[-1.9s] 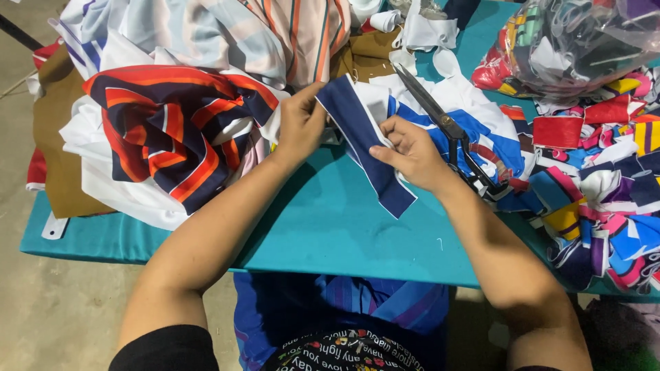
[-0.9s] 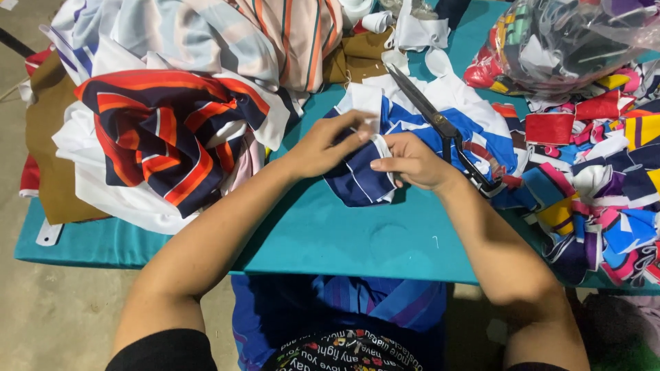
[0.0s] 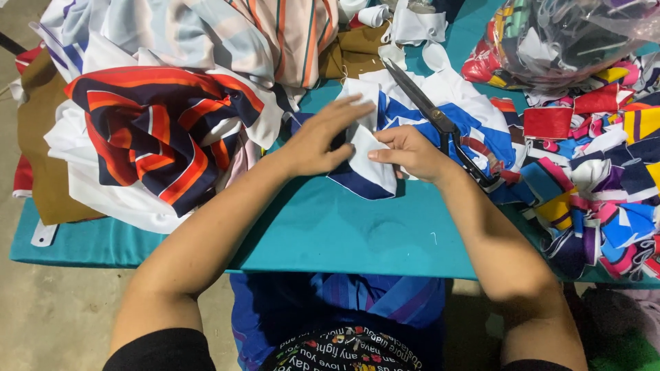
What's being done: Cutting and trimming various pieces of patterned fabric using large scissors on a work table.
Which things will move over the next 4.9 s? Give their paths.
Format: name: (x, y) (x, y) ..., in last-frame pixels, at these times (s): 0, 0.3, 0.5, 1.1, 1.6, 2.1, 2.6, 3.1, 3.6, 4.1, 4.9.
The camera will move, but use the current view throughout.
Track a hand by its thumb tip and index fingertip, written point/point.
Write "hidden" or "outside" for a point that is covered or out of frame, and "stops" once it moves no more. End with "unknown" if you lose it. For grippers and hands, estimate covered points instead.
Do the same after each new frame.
navy fabric strip with white edging: (368, 168) (372, 155) (393, 148) (401, 110) (394, 103) (393, 133) (376, 141) (389, 128) (388, 127) (368, 125) (345, 129)
left hand: (348, 146)/(370, 110) (342, 115)/(341, 120) (325, 102)/(327, 111) (341, 123)/(342, 116) (329, 103)/(342, 99) (369, 132)/(363, 92) (367, 141)/(370, 101) (371, 147)/(364, 152) (359, 160)/(342, 163) (355, 118)/(346, 131) (349, 110)/(348, 75)
right hand: (373, 156)/(366, 153) (378, 162)/(373, 160) (416, 167)/(406, 164) (443, 101)/(444, 89) (456, 93)/(446, 83) (435, 112)/(409, 102) (412, 110)/(388, 97) (426, 102)/(419, 82) (412, 109)/(438, 65) (398, 112)/(418, 71) (453, 178)/(471, 145)

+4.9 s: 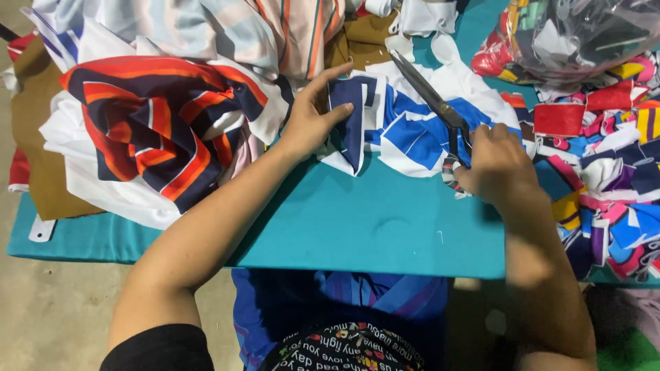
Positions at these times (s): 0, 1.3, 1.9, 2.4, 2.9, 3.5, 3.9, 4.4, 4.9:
navy fabric strip with white edging: (349, 124) (354, 139) (345, 128) (349, 134) (335, 104) (340, 107) (349, 112) (343, 113) (345, 106)
large black scissors: (449, 114) (484, 103) (393, 92) (429, 85) (441, 96) (400, 81) (451, 87) (387, 128) (393, 145)
blue and white patterned fabric: (438, 122) (438, 122) (464, 127) (471, 127) (471, 127) (470, 133) (483, 125) (466, 130) (466, 130)
left hand: (354, 104)/(353, 67) (351, 143)/(379, 149) (351, 111)/(353, 67) (351, 112)/(370, 101) (328, 77)/(334, 50) (334, 87)/(342, 67) (353, 109)/(361, 79) (346, 99)/(351, 70) (341, 94)/(342, 62)
right hand: (457, 174)/(477, 140) (487, 152)/(491, 117) (378, 126)/(390, 107) (389, 119)/(421, 100) (414, 134)/(434, 118) (372, 105)/(377, 99) (411, 114)/(424, 111) (388, 136)/(353, 137) (373, 136)/(357, 198)

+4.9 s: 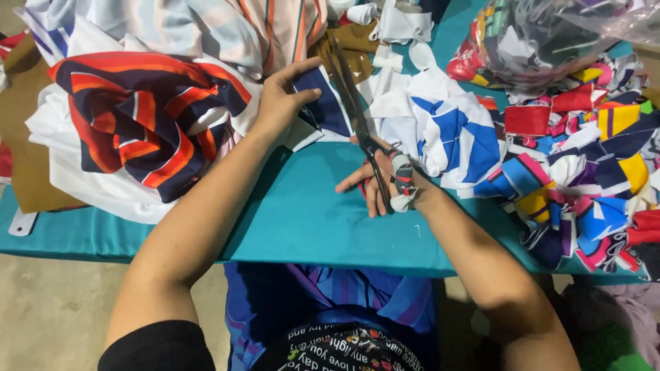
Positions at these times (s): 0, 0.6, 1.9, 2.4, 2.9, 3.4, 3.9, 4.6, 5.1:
navy fabric strip with white edging: (324, 104) (311, 103) (306, 99) (312, 96) stops
large black scissors: (361, 130) (349, 136) (347, 137) stops
left hand: (320, 93)/(320, 62) (316, 93)/(309, 51) (315, 86)/(300, 42) (326, 107)/(313, 49) (327, 107)/(314, 50) (328, 108)/(314, 51) (329, 109)/(311, 49) (332, 112)/(313, 51) (334, 115)/(314, 52)
right hand: (353, 135)/(338, 196) (368, 172)/(342, 161) (373, 174)/(346, 164) (361, 182)/(342, 170) (354, 181)/(341, 172) (352, 181)/(340, 172) (348, 182)/(340, 170) (347, 181)/(338, 165) (349, 180)/(338, 165)

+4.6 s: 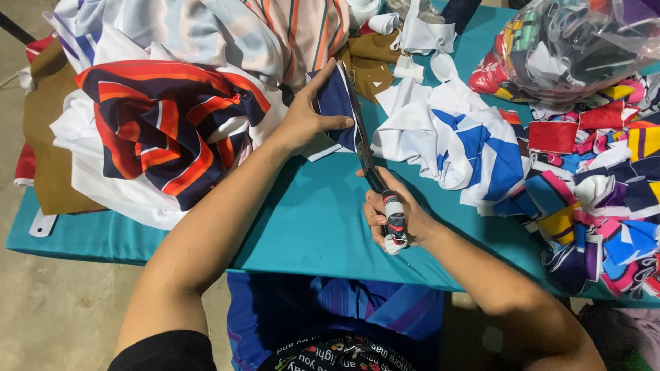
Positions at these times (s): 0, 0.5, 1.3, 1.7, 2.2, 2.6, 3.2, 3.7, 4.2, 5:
navy fabric strip with white edging: (335, 107) (337, 106) (333, 109) (335, 101) (336, 101) (335, 102) (337, 102) (338, 102) (333, 116) (345, 128)
large black scissors: (364, 154) (365, 153) (363, 154) (364, 152) (365, 152) (364, 153) (365, 153) (365, 152) (395, 151) (396, 93)
left hand: (353, 122)/(335, 60) (354, 125)/(336, 61) (336, 94)/(333, 58) (348, 111)/(337, 59) (350, 116)/(337, 58) (349, 119)/(335, 56) (351, 125)/(339, 60) (353, 128)/(341, 63) (320, 79)/(327, 64) (339, 116)/(360, 100)
right hand: (366, 194)/(356, 176) (368, 193)/(356, 176) (366, 200)/(355, 175) (372, 196)/(356, 176) (367, 195)/(356, 177) (362, 197)/(356, 176) (364, 198)/(357, 175) (361, 194)/(356, 176) (390, 205)/(397, 165) (385, 135)/(405, 97)

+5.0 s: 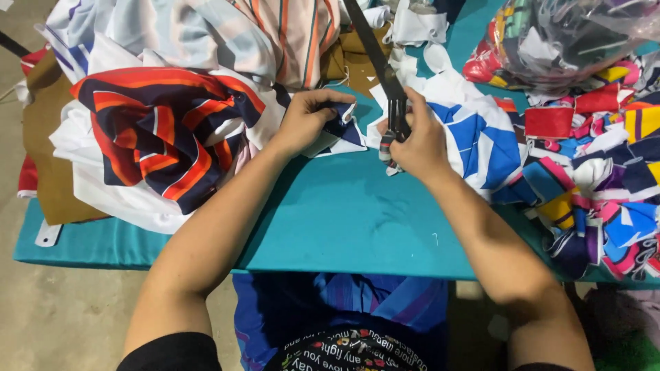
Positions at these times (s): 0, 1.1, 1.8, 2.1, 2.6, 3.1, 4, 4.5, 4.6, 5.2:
navy fabric strip with white edging: (341, 124) (340, 131) (339, 127) (338, 127) (342, 129) (341, 131) (355, 125) (372, 124) (378, 123) (380, 122)
large black scissors: (391, 87) (383, 92) (383, 89) (388, 90) (386, 94) (384, 95) (402, 87) (408, 87) (409, 85) (420, 78)
left hand: (335, 112)/(355, 95) (338, 116)/(353, 108) (339, 109)/(350, 99) (338, 111)/(352, 102) (337, 116)/(353, 108) (333, 113)/(352, 108) (360, 126)/(374, 98) (377, 117)/(396, 101) (380, 125)/(402, 102) (355, 127)/(385, 86)
right hand: (381, 129)/(400, 90) (379, 133)/(395, 96) (378, 137)/(396, 95) (376, 133)/(397, 92) (377, 133)/(398, 96) (376, 134)/(394, 97) (380, 128)/(406, 92) (378, 126)/(404, 88) (382, 125)/(406, 89) (388, 119)/(414, 88)

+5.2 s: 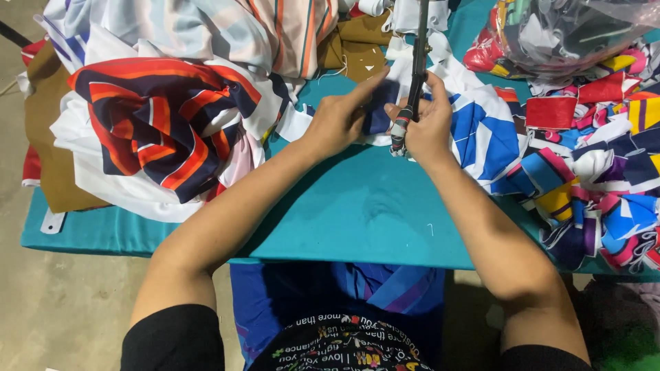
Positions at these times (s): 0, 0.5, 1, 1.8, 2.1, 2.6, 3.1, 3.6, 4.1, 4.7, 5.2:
navy fabric strip with white edging: (378, 109) (374, 115) (363, 121) (347, 107) (345, 108) (333, 96) (336, 109) (341, 115) (345, 112) (341, 107) (334, 92)
large black scissors: (420, 64) (418, 64) (399, 70) (404, 71) (405, 94) (372, 113) (385, 111) (392, 104) (394, 103) (388, 110) (386, 116)
left hand: (353, 115)/(383, 72) (375, 106)/(343, 130) (368, 110)/(362, 121) (345, 98)/(365, 93) (337, 95)/(354, 73) (335, 83)/(332, 43) (332, 80)/(336, 76) (331, 98)/(311, 83) (361, 108)/(326, 39) (349, 65)/(357, 64) (331, 58)/(330, 26)
right hand: (386, 106)/(413, 74) (386, 111)/(414, 73) (375, 119)/(399, 82) (388, 118)/(397, 80) (422, 103)/(391, 101) (402, 134)/(362, 129) (405, 142)/(371, 122) (397, 136)/(377, 115) (397, 135)/(379, 115) (401, 140)/(373, 124) (420, 146)/(377, 134)

